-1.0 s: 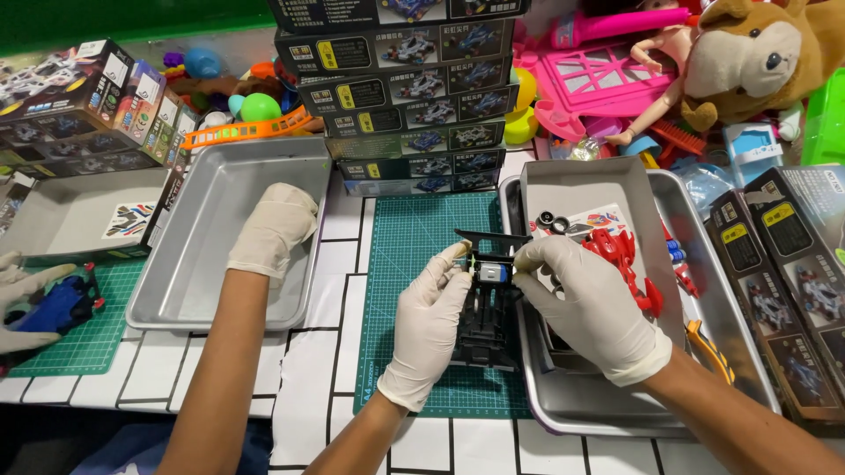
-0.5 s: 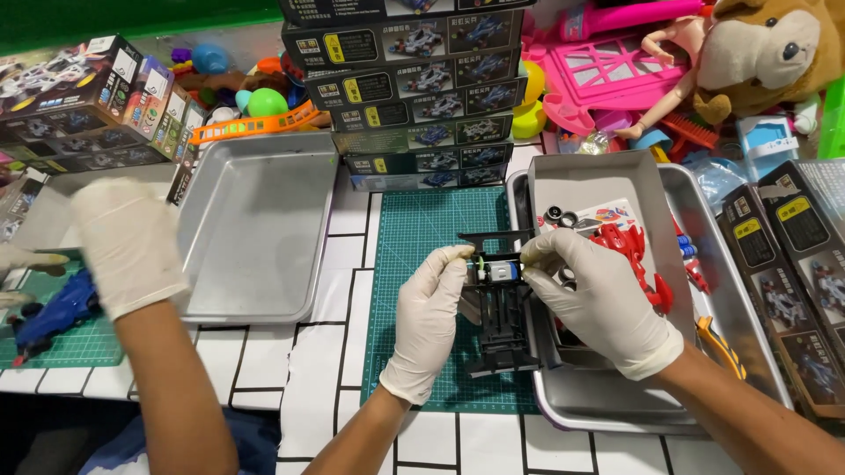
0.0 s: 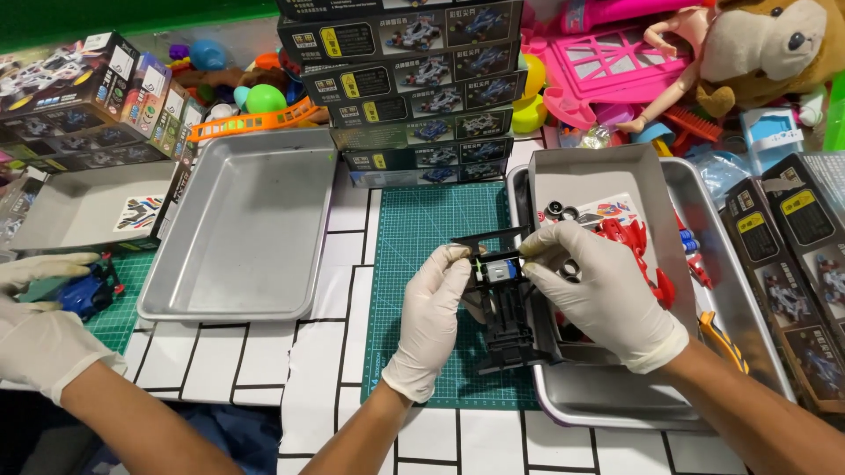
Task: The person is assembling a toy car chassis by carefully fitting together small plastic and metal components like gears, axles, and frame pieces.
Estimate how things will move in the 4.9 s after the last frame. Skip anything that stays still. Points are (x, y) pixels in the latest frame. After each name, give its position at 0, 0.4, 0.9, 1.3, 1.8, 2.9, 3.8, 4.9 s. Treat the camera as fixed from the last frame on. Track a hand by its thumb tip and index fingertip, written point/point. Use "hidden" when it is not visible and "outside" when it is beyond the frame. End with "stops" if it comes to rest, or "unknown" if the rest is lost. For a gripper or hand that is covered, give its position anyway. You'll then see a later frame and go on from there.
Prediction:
black toy car chassis with motor: (503, 302) (510, 310) (499, 305) (505, 307) (508, 306) (516, 305) (524, 309) (526, 311)
left hand: (466, 261)/(482, 251) (470, 266)/(485, 256) (462, 262)/(477, 259) (463, 263)/(478, 262) (466, 263)/(479, 261) (477, 268)/(481, 260) (486, 283)/(487, 260) (489, 285)/(492, 263)
right hand: (527, 264)/(525, 248) (528, 261)/(522, 244) (585, 256)/(602, 263) (591, 281)/(605, 271) (542, 267)/(532, 236) (545, 270)/(542, 247) (548, 268)/(544, 245) (550, 269)/(547, 252)

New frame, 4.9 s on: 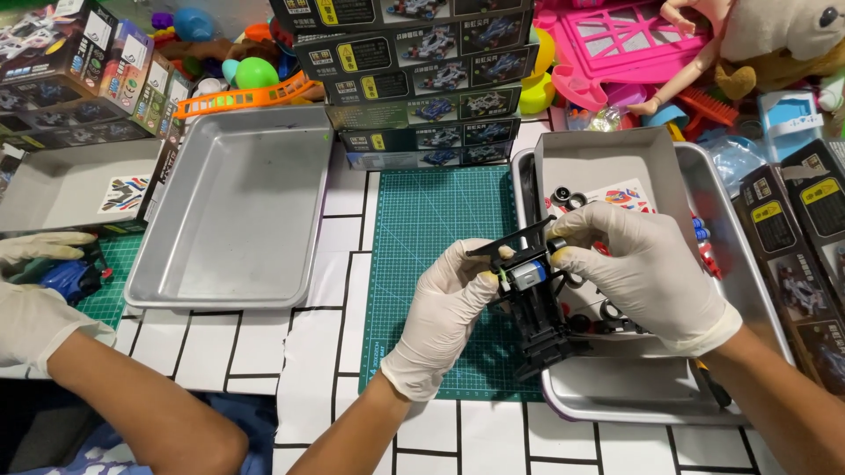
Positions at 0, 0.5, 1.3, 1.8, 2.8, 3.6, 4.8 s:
black toy car chassis with motor: (533, 302) (530, 301) (526, 297) (522, 296) (511, 251) (479, 215) (489, 215)
small black toy wheel: (557, 247) (554, 245) (549, 243) (546, 242) (457, 223) (425, 234) (458, 267)
left hand: (495, 275)/(498, 252) (491, 270)/(498, 247) (483, 264)/(481, 252) (480, 258)/(479, 251) (464, 260)/(452, 203) (445, 243)/(419, 212) (492, 268)/(492, 241)
right hand: (559, 258)/(556, 240) (556, 257)/(552, 240) (559, 250)/(550, 232) (557, 250)/(548, 233) (591, 232)/(543, 203) (624, 229)/(588, 199) (550, 264)/(535, 241)

